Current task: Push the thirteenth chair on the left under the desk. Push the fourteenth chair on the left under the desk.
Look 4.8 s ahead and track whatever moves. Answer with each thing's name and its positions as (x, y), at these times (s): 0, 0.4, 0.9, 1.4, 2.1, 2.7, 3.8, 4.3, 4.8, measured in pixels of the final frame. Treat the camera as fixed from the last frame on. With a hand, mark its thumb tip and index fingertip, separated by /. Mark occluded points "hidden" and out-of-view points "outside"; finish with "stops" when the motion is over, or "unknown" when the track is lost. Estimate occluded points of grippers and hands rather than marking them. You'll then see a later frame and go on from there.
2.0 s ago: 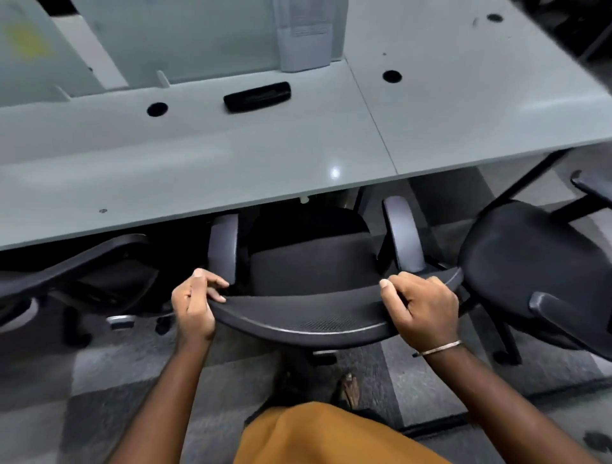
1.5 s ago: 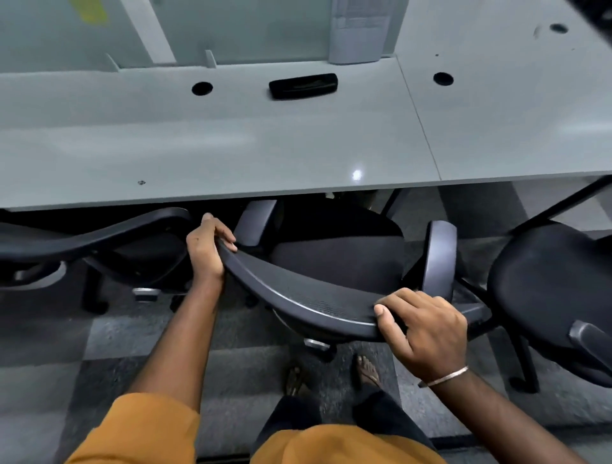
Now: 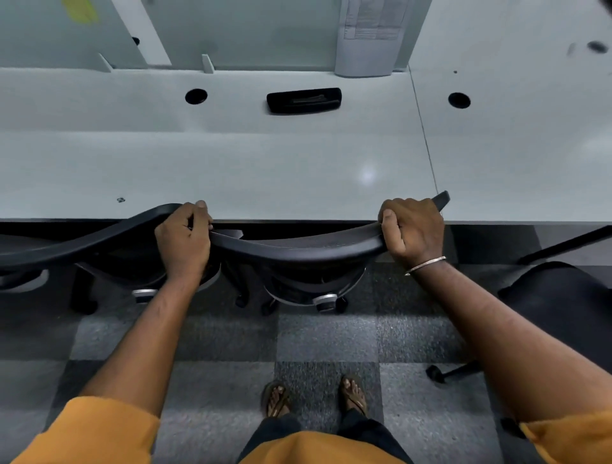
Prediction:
black mesh-back office chair: (100, 251) (100, 251) (133, 253) (95, 260) (35, 256) outside stops
left hand: (199, 201)/(210, 224) (111, 265)/(119, 268) outside outside outside outside outside outside (89, 306)/(109, 298)
right hand: (391, 208)/(389, 224) (231, 283)/(225, 272) (114, 260)/(114, 216) (93, 244)/(111, 226) outside/(32, 237) outside outside outside (165, 292)/(158, 269)

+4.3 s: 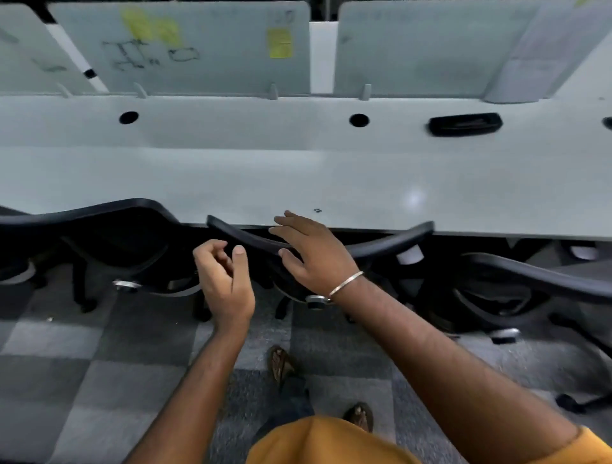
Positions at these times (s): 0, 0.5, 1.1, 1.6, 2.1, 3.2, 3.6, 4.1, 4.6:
left hand: (237, 249)/(228, 246) (450, 297)/(457, 290) outside outside outside outside outside outside outside
right hand: (285, 251)/(275, 229) (499, 288)/(488, 267) outside outside outside outside outside outside outside

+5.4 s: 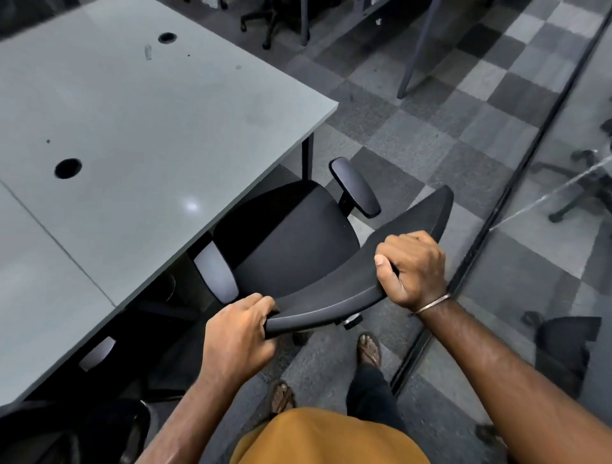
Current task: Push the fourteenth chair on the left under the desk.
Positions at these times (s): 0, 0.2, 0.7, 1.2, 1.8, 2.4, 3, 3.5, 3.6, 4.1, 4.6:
black mesh-back office chair: (320, 268) (306, 255) (296, 243) (269, 248) (254, 225) (265, 233) (292, 225) (295, 203) (290, 199) (286, 188) (283, 185)
left hand: (274, 334)/(266, 325) (288, 313)/(282, 299) (335, 241)/(298, 261) (255, 240)/(209, 248) (232, 214)/(190, 223) (247, 238)/(239, 223) (287, 221)/(278, 212) (279, 203)/(272, 190) (270, 198)/(263, 185) (267, 190)/(262, 173) (271, 178)/(263, 164)
right hand: (382, 246)/(388, 261) (368, 209)/(375, 227) (340, 204)/(336, 202) (317, 202)/(300, 182) (283, 174)/(274, 157) (308, 184)/(311, 161) (332, 161)/(343, 142) (321, 137)/(329, 116) (314, 132)/(321, 113) (312, 123)/(321, 105) (318, 135)/(313, 117)

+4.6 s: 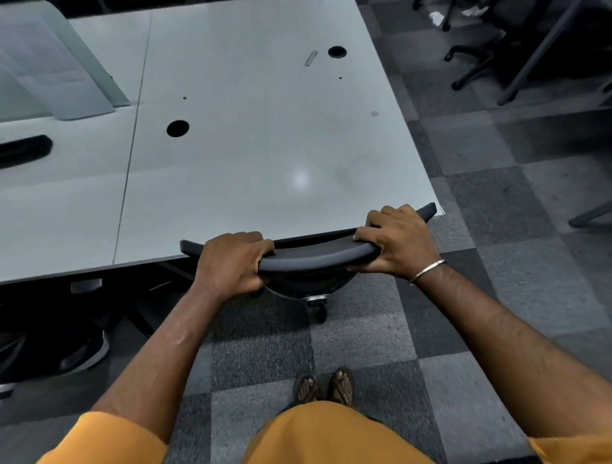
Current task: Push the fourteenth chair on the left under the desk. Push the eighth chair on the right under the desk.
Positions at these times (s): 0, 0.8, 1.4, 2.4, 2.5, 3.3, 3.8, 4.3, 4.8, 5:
black mesh-back office chair: (311, 263) (292, 266) (292, 266) hidden hidden hidden hidden hidden hidden hidden
left hand: (262, 275)/(271, 253) (403, 290)/(404, 255) (511, 218)/(500, 191) (466, 54)/(448, 46) (471, 35)/(450, 32) outside outside outside outside outside
right hand: (347, 264)/(362, 240) (424, 275)/(429, 227) (544, 211)/(542, 183) (497, 46)/(491, 36) (498, 30)/(490, 17) outside outside outside outside outside

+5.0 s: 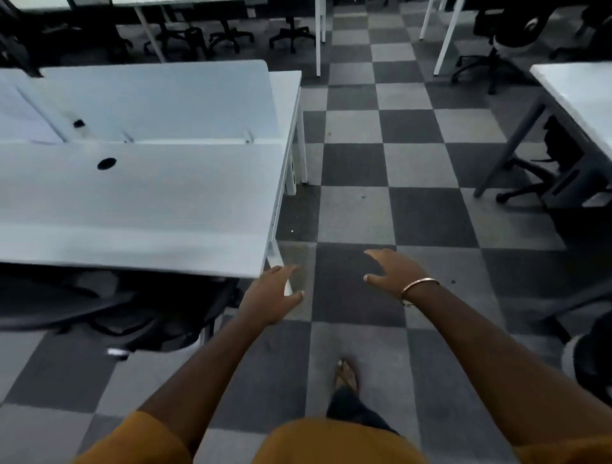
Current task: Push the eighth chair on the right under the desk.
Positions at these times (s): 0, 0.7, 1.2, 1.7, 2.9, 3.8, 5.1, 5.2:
left hand: (303, 295)/(294, 270) (322, 125)/(315, 117) (325, 70)/(317, 70) (310, 44)/(300, 46) (250, 18)/(241, 28) (178, 7)/(172, 17) outside/(94, 3) outside/(91, 3)
right hand: (366, 279)/(368, 252) (348, 123)/(349, 113) (345, 69)/(346, 64) (329, 35)/(326, 33) (257, 14)/(249, 15) (188, 4)/(182, 4) outside outside

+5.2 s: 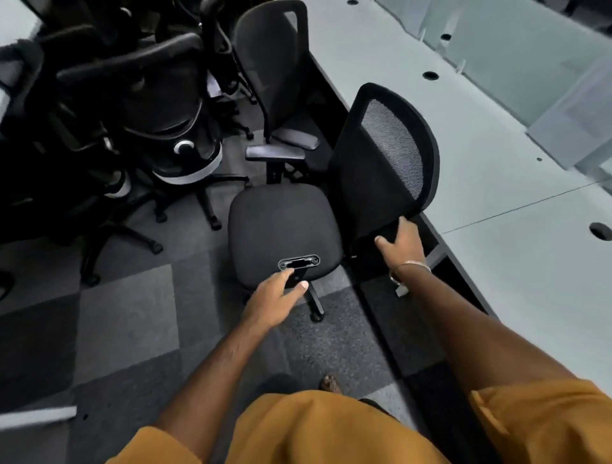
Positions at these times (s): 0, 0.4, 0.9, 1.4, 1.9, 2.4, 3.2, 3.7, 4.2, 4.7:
black office chair missing one armrest pad: (325, 210) (329, 215) (330, 221) (318, 243) (307, 238) (281, 245) (274, 243) (255, 270) (240, 293) (235, 332)
left hand: (303, 282)/(292, 268) (286, 252)/(279, 246) (278, 244)/(281, 233) (315, 262)/(321, 253) (260, 292)/(272, 280) (176, 286)/(197, 243) (135, 262)/(150, 250) (143, 341)/(138, 322) (139, 424)/(143, 386) outside
right hand: (376, 240)/(395, 229) (414, 181)/(432, 180) (420, 205)/(429, 215) (315, 286)/(324, 307) (356, 293)/(358, 261) (294, 296)/(311, 266) (219, 294)/(229, 273) (224, 341)/(225, 311) (237, 398)/(229, 370) outside

